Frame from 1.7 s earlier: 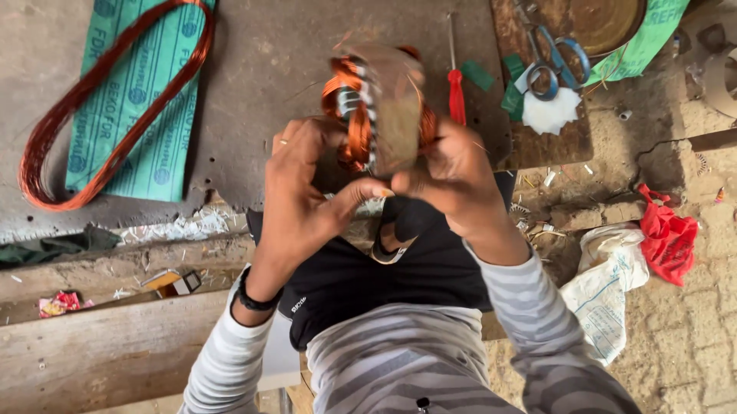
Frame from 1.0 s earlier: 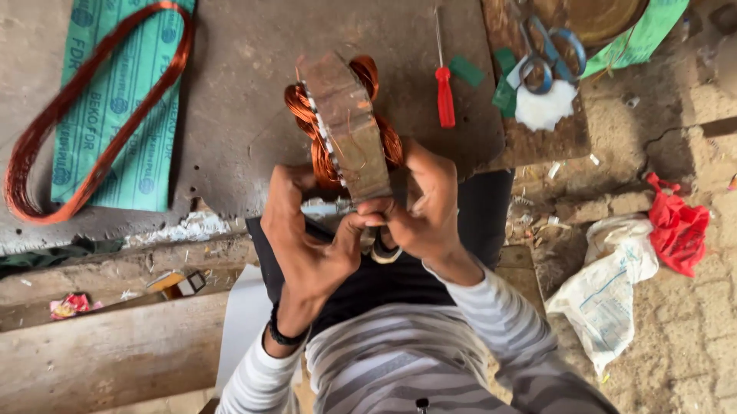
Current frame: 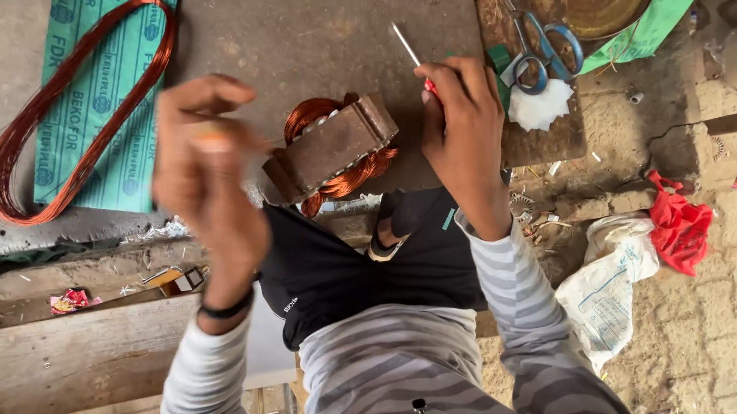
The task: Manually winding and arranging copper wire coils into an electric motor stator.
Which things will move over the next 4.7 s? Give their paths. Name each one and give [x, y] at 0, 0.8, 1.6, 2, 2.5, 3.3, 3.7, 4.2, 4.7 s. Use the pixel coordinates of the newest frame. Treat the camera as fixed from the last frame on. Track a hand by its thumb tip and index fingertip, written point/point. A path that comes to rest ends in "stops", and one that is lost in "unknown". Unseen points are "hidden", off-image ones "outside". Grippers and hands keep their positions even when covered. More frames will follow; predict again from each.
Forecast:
steel motor stator with copper windings: [330, 151] [331, 140] [292, 168] [281, 169] [247, 156] [256, 164] [252, 155] [275, 140] [279, 138]
red-handled screwdriver: [426, 78] [429, 247] [357, 243] [330, 219] [308, 208] [315, 214] [319, 218] [386, 214] [376, 206]
left hand: [211, 138]/[236, 127] [363, 146]/[302, 65] [312, 191]/[255, 103] [294, 187]/[209, 105] [252, 143]/[225, 106] [272, 182]/[238, 128] [262, 136]/[238, 94] [310, 120]/[282, 86] [313, 130]/[287, 88]
right hand: [431, 93]/[422, 71] [425, 257]/[419, 219] [366, 257]/[351, 233] [329, 220]/[325, 198] [318, 217]/[326, 219] [313, 213]/[314, 201] [328, 225]/[333, 219] [400, 219]/[405, 211] [334, 187]/[349, 181]

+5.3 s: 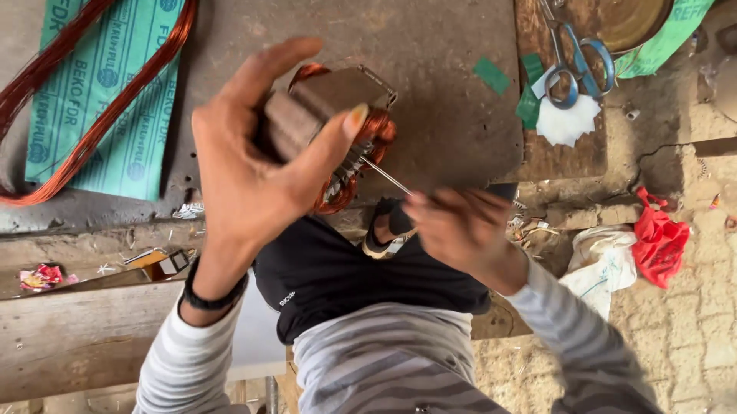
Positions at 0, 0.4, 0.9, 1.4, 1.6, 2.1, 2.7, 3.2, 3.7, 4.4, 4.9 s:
steel motor stator with copper windings: [329, 127] [378, 125] [354, 141] [354, 141] [354, 141] [354, 141] [354, 141] [354, 141] [354, 141] [373, 156] [349, 158]
red-handled screwdriver: [410, 193] [482, 79] [472, 70] [475, 68] [467, 72] stops
long copper wire coil: [90, 92] [90, 92] [67, 92] outside [136, 273] [338, 298] [366, 286] [392, 264] [422, 285] [528, 239] [442, 164]
left hand: [352, 120]/[315, 58] [396, 149]/[330, 41] [187, 63]/[115, 40] [126, 91]/[111, 79] [143, 173]/[135, 155] [341, 333]/[344, 304] [347, 293]/[335, 322] [333, 246]/[331, 285] [350, 272]/[376, 284] [356, 221]/[292, 139] [289, 187]/[307, 179]
right hand: [408, 205]/[419, 206] [480, 106]/[483, 86] [462, 111]/[476, 90] [466, 112]/[480, 88] [484, 126]/[493, 107] [382, 329]/[353, 268] [390, 325]/[372, 284] [497, 241]/[474, 214] [450, 257]/[468, 241] [498, 242]/[541, 206] [405, 185]/[458, 117]

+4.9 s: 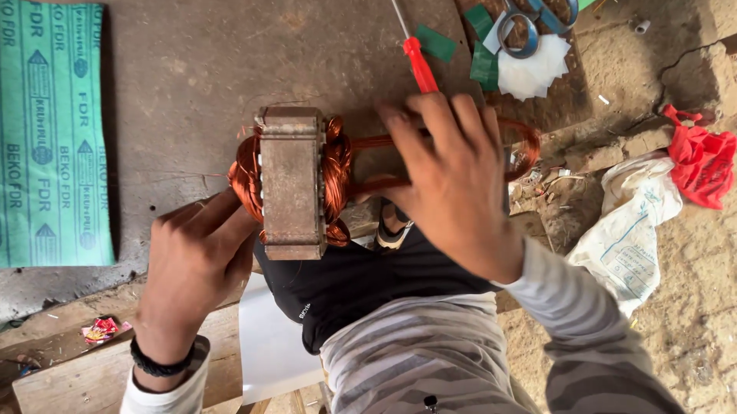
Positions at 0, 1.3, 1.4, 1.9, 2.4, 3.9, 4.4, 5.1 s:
long copper wire coil: [389, 160] [362, 170] [361, 166] [361, 162] [372, 148] [379, 178] stops
small white insulation paper piece: hidden hidden hidden hidden hidden hidden [526, 135] [541, 139]
left hand: [247, 224]/[260, 213] [243, 190]/[227, 222] [250, 186]/[233, 213] [239, 188]/[229, 211] [253, 188]/[242, 206] [327, 263]/[261, 232] [325, 236]/[274, 218] [328, 236]/[287, 205]
right hand: [358, 191]/[388, 106] [358, 174]/[359, 167] [352, 174]/[355, 165] [357, 170]/[349, 162] [357, 167]/[355, 156] [513, 131]/[526, 94] [538, 135]/[530, 137] [558, 136]/[552, 136]

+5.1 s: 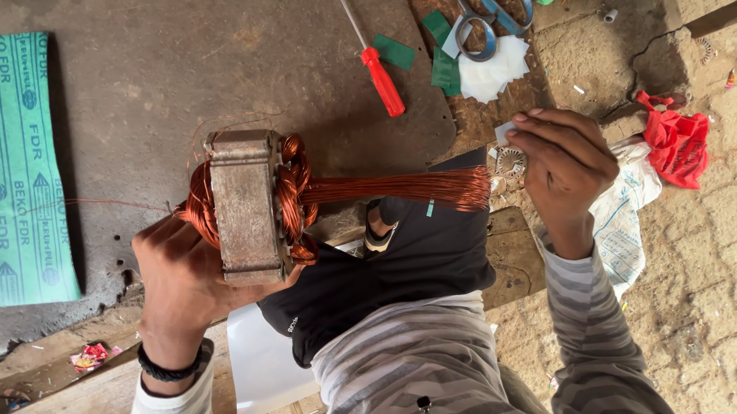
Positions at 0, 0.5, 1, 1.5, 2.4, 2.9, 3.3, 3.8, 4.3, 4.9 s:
steel motor stator with copper windings: [249, 207] [256, 205] [262, 198] [264, 194] [268, 194] [262, 199] [261, 199] [263, 195] [253, 198] [242, 168]
long copper wire coil: [348, 190] [339, 199] [336, 202] [328, 169] [335, 173] [337, 175] [331, 164] [334, 188] [322, 181] [312, 202]
small white insulation paper piece: [506, 133] [513, 134] [320, 241] hidden hidden hidden hidden hidden hidden hidden
left hand: [299, 252]/[255, 226] [287, 260]/[234, 244] [289, 261]/[244, 230] [291, 256]/[238, 207] [296, 266]/[242, 215] [286, 259]/[238, 207] [289, 262]/[238, 200] [287, 262]/[237, 220] [272, 270]/[174, 246] [110, 126]/[134, 111]
right hand: [522, 129]/[515, 130] [532, 131]/[515, 121] [344, 260]/[325, 244] [317, 212]/[303, 196] [321, 207]/[315, 202] [331, 207]/[323, 205] [340, 188]/[320, 192] [338, 204]/[318, 200] [350, 165]/[330, 125] [322, 151]/[324, 141]

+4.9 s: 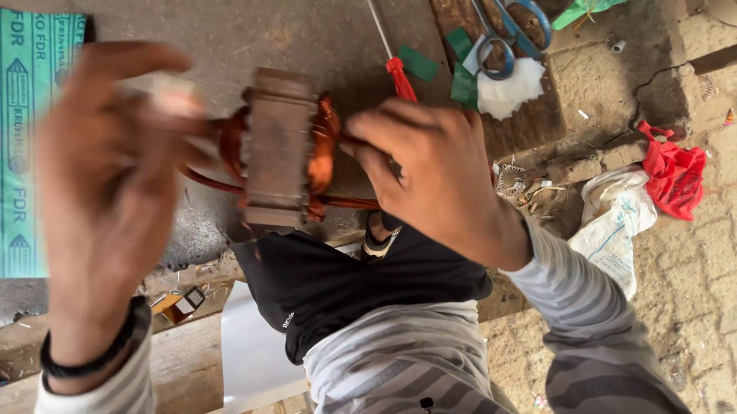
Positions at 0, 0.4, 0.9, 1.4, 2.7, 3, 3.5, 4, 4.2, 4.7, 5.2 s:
steel motor stator with copper windings: [279, 149] [279, 145] [282, 156] [282, 155] [292, 148] [292, 146] [289, 151] [293, 143] [298, 140] [312, 107] [314, 103]
long copper wire coil: [340, 190] [345, 196] [350, 196] [350, 194] [358, 227] [355, 226] [365, 230] [367, 229] [369, 227] [379, 202] [376, 202]
left hand: [164, 94]/[187, 83] [199, 157]/[221, 153] [238, 190]/[249, 151] [238, 184]/[252, 123] [242, 141]/[281, 120] [259, 163]/[282, 115] [248, 175]/[274, 148] [210, 172]/[194, 204] [276, 204]/[284, 153] [298, 220]/[287, 112] [335, 94]/[276, 76]
right hand: [353, 144]/[357, 134] [351, 163]/[356, 160] [364, 170]/[345, 170] [363, 165]/[347, 167] [347, 174]/[346, 169] [336, 179]/[337, 163] [349, 179]/[343, 170] [358, 177]/[352, 178] [362, 184]/[358, 183] [500, 155]/[516, 125] [488, 163]/[519, 109]

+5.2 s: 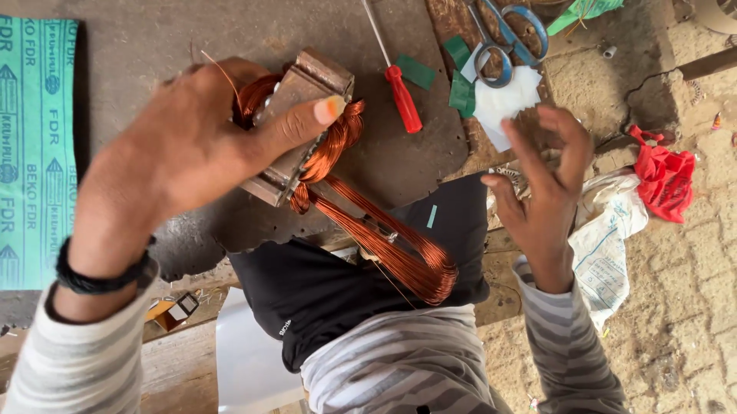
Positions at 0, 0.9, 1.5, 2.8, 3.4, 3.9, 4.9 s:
steel motor stator with copper windings: [298, 127] [263, 177] [256, 184] [260, 184] [258, 185] [254, 188] [259, 195]
long copper wire coil: [364, 223] [367, 213] [360, 220] [320, 227] [321, 225] [322, 227] [352, 233]
small white insulation paper piece: hidden [492, 158] [491, 160] [307, 185] hidden hidden hidden
small white insulation paper piece: [499, 133] [497, 141] [485, 120] stops
left hand: [318, 121]/[260, 99] [286, 204]/[255, 160] [283, 233]/[254, 164] [286, 232]/[260, 170] [287, 235]/[266, 172] [284, 242]/[265, 176] [284, 262]/[260, 171]
right hand: [477, 177]/[507, 123] [497, 160]/[505, 158] [515, 155]/[493, 138] [330, 191]/[318, 180] [333, 189]/[320, 174] [317, 207]/[311, 185] [313, 193]/[331, 123]

